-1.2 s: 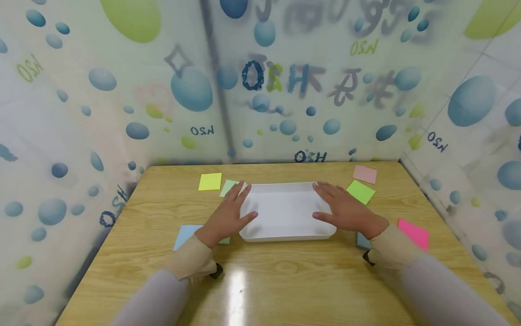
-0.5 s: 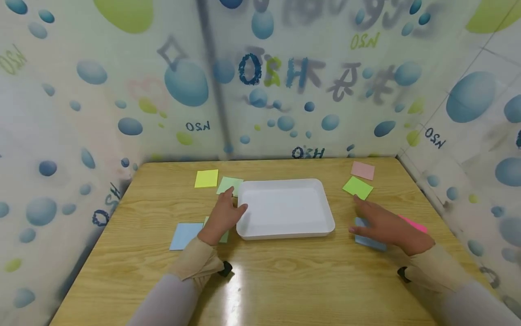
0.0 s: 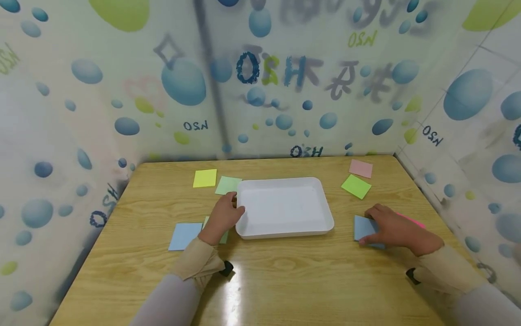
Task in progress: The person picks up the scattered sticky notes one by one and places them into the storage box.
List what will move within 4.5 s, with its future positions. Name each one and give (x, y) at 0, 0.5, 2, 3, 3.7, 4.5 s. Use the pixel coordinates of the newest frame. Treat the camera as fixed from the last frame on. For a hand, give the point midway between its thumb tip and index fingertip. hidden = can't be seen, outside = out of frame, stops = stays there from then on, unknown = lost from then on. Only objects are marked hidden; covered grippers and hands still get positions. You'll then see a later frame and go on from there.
light blue sticky note pad: (368, 232) (368, 232) (364, 224) (285, 190) (266, 195) (256, 198)
right hand: (358, 232) (359, 233) (359, 216) (288, 187) (269, 191) (261, 196)

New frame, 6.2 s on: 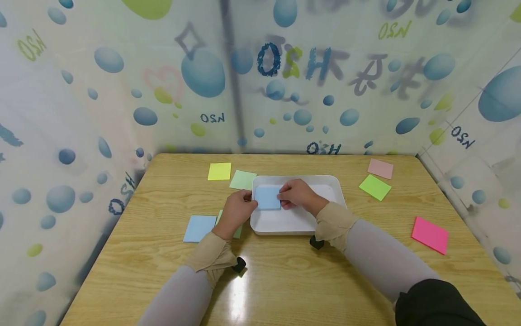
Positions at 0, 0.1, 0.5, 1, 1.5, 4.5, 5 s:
right hand: (274, 197) (274, 196) (274, 195) (304, 186) (354, 179) unknown

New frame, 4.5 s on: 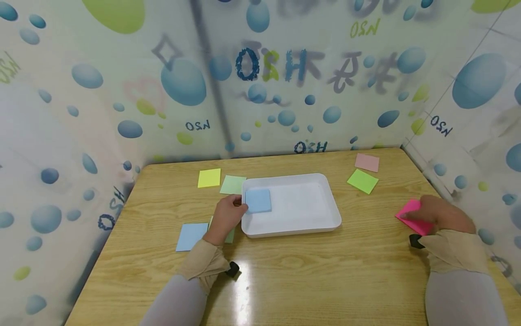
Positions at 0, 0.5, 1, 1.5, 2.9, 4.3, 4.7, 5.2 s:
hot pink sticky note pad: hidden hidden (402, 200) (384, 188) (304, 188) (282, 197) stops

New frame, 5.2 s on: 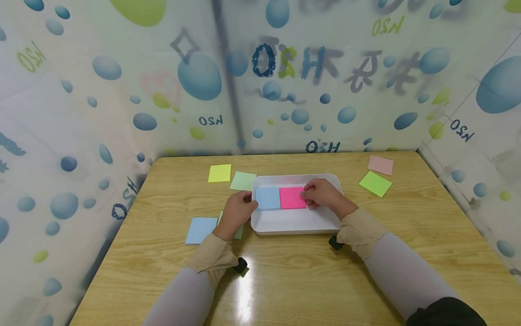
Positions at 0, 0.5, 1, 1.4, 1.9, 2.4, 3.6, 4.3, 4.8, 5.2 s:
right hand: (298, 193) (306, 188) (327, 178) (344, 173) (363, 177) (368, 184) (372, 188) (371, 187) (370, 187) (373, 182)

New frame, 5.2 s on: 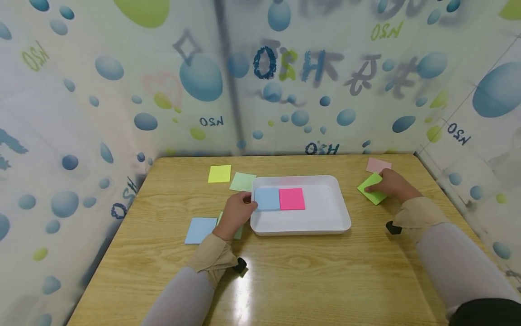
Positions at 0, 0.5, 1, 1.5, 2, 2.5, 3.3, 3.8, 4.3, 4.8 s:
lime green sticky note pad: (374, 188) (374, 191) (370, 186) (352, 172) (322, 176) (297, 179) (274, 192) (267, 195) stops
right hand: (371, 184) (377, 183) (371, 175) (354, 163) (326, 167) (301, 171) (278, 185) (272, 188) stops

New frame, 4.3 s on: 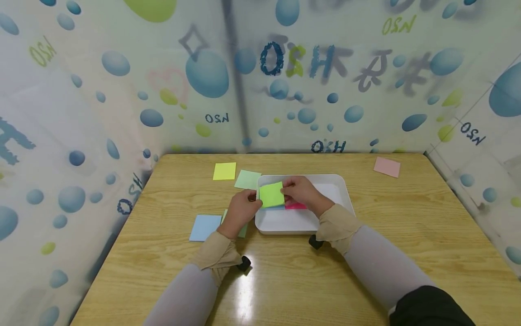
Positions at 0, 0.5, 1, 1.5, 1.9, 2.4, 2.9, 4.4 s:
right hand: (277, 189) (277, 190) (278, 190) (292, 182) (304, 173) (329, 158) (357, 155) (377, 163)

